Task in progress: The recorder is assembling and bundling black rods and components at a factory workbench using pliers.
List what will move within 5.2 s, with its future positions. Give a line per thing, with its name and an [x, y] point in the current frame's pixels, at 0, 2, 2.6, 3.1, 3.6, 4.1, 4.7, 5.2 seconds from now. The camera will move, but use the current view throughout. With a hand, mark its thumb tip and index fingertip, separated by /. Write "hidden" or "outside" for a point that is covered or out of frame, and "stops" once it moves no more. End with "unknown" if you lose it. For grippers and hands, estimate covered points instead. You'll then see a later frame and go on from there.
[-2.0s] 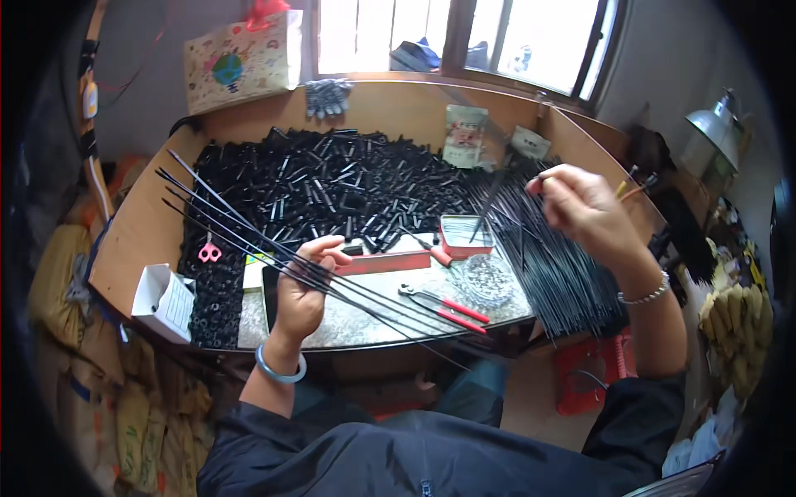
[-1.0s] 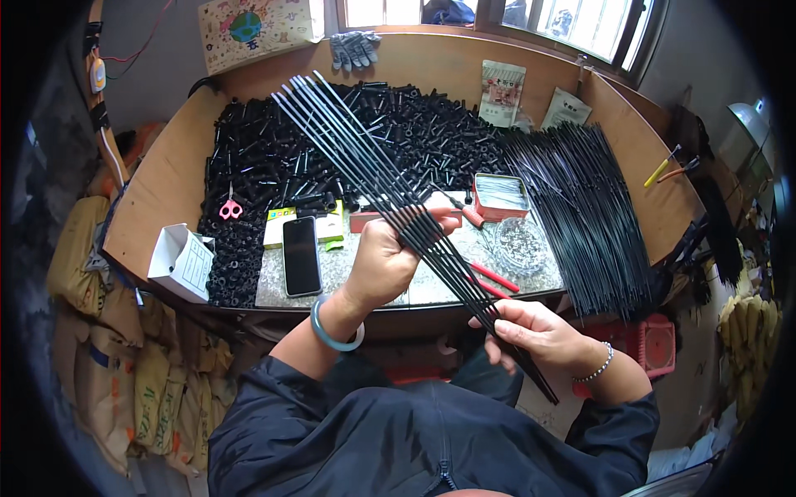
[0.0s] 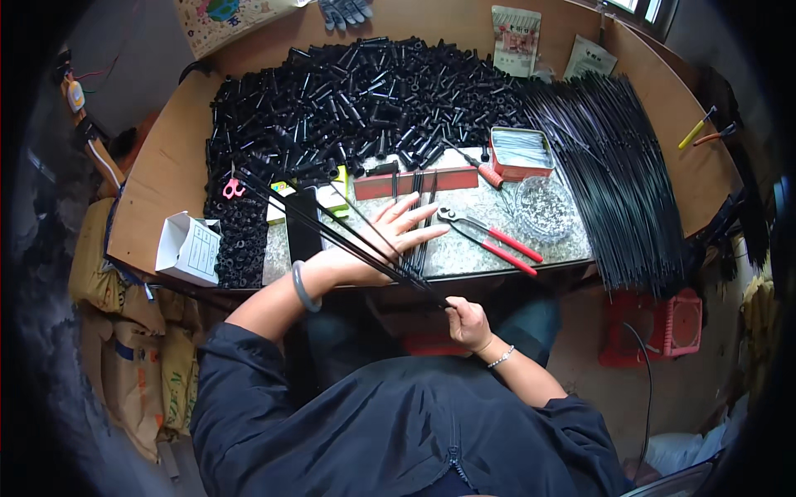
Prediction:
bundle of black rods: [392, 255] [422, 244] [423, 236] [424, 230] [419, 228] [426, 227] [427, 236] [426, 234]
awl with red handle: [488, 174] [488, 174] [488, 174] [488, 173] [525, 145] [529, 160] [463, 144] [461, 148]
left hand: [401, 258]/[441, 222] [440, 297]/[468, 284] unknown
right hand: [444, 308]/[444, 301] [513, 267]/[528, 252] [496, 206]/[501, 200] [485, 173]/[496, 178] [520, 129]/[520, 128] [519, 147]/[524, 144] [451, 145]/[453, 141] [449, 149]/[451, 143]

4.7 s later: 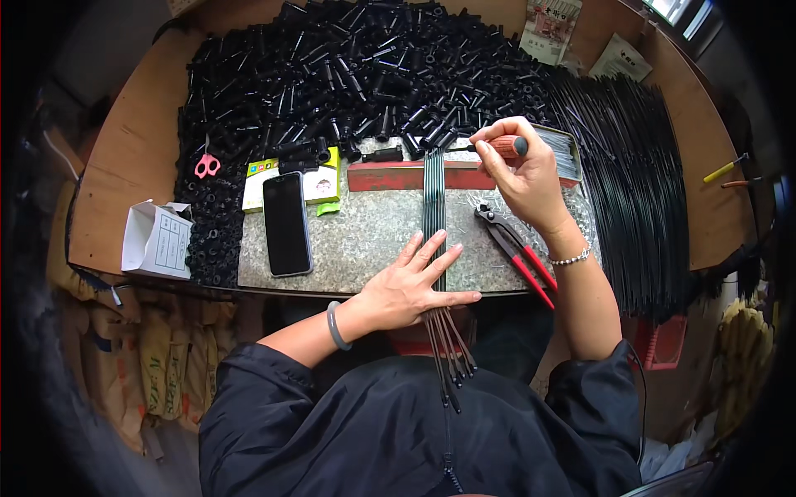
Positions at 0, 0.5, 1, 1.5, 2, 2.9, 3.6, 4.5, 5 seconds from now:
awl with red handle: [498, 147] [495, 151] [497, 149] [482, 145] [469, 140] [509, 182] [514, 201] stops
single black rod: hidden hidden hidden hidden hidden hidden hidden [442, 207] [541, 194]
left hand: [434, 299]/[481, 293] [443, 305]/[479, 296] [445, 306]/[478, 295] [439, 300]/[479, 293] [441, 297]/[482, 291] [438, 299]/[480, 297] [436, 296]/[480, 294] [440, 303]/[441, 240] [440, 303]/[456, 252]
right hand: [482, 145]/[485, 140] [479, 150]/[482, 142] [478, 155]/[481, 147] [466, 144]/[472, 142] [453, 140]/[460, 136] [505, 195]/[506, 177] [458, 232]/[440, 209] [437, 195]/[442, 199] [570, 140]/[551, 126]

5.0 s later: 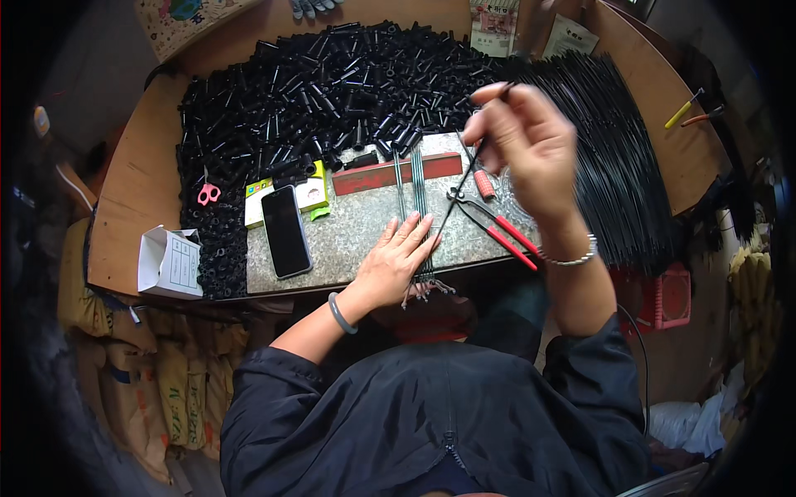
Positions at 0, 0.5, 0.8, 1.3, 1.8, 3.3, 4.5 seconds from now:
awl with red handle: [481, 181] [481, 181] [481, 181] [481, 181] [485, 180] [450, 132] [438, 128]
single black rod: [479, 152] [742, 275] [561, 289] hidden hidden hidden hidden
left hand: [432, 283]/[438, 234] [432, 287]/[458, 265] [422, 278]/[447, 259] [417, 284]/[445, 269] [438, 282]/[465, 265] stops
right hand: [490, 104]/[476, 98] [775, 223]/[773, 193] [561, 299]/[567, 285] [528, 343]/[533, 344] [481, 186]/[496, 184] [433, 130]/[455, 127] [419, 124]/[445, 127]

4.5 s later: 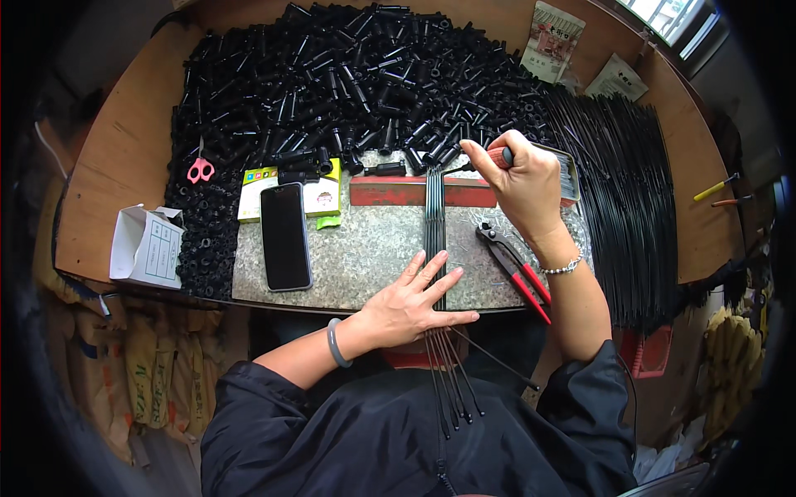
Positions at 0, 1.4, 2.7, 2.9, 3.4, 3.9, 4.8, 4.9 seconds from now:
awl with red handle: [490, 159] [518, 222] stops
single black rod: hidden [600, 202] [608, 127] [557, 203] [449, 278] [442, 266] [443, 246] [443, 244]
left hand: [442, 317]/[478, 313] [436, 326]/[469, 315] [447, 316]/[475, 281] [442, 315]/[459, 270] [442, 325]/[446, 261] [440, 323]/[466, 298] [433, 317]/[481, 311] [432, 317]/[476, 311]
right hand: [469, 148]/[496, 158] [601, 198]/[605, 202] [614, 140]/[608, 135] [571, 234]/[574, 223] [469, 323]/[474, 320] [451, 318]/[453, 315] [440, 235]/[448, 241] [442, 233]/[448, 244]

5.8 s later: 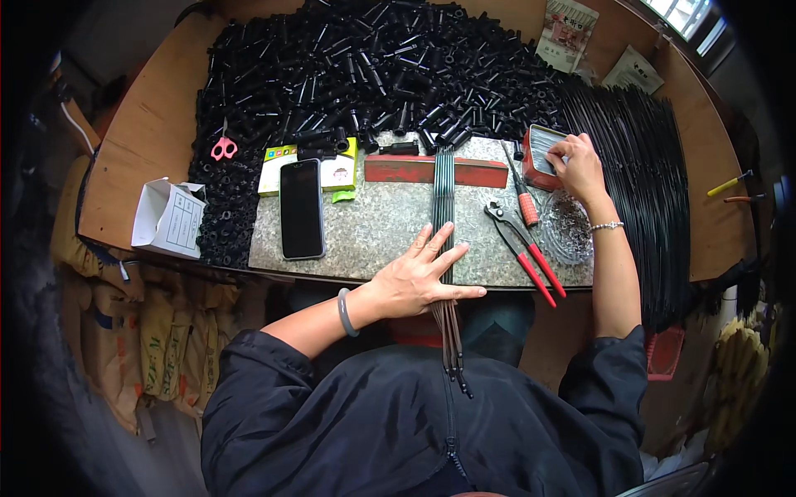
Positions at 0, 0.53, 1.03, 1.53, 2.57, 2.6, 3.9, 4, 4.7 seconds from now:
thin metal wire: [547, 154] [469, 160] [464, 161] [462, 161] [460, 157] stops
right hand: [551, 157]/[555, 156] [480, 155]/[483, 155] [475, 158]/[477, 158] stops

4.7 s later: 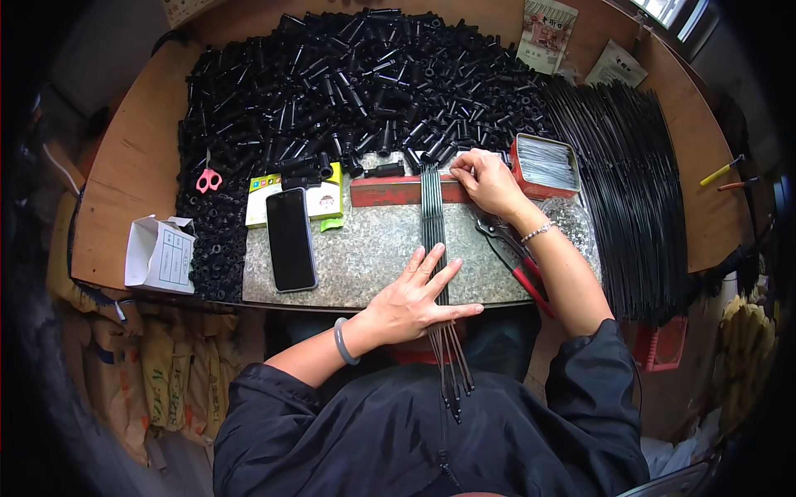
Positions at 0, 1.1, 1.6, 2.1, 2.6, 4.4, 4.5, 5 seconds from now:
thin metal wire: [443, 173] [445, 170] [443, 169] [441, 170] [439, 169] [427, 169] stops
right hand: [456, 171]/[459, 169] [455, 170]/[456, 167] [455, 170]/[456, 167] [454, 172]/[456, 169] [450, 170]/[453, 168] [440, 165]/[442, 164] [440, 165]/[442, 164] [441, 149]/[444, 149]

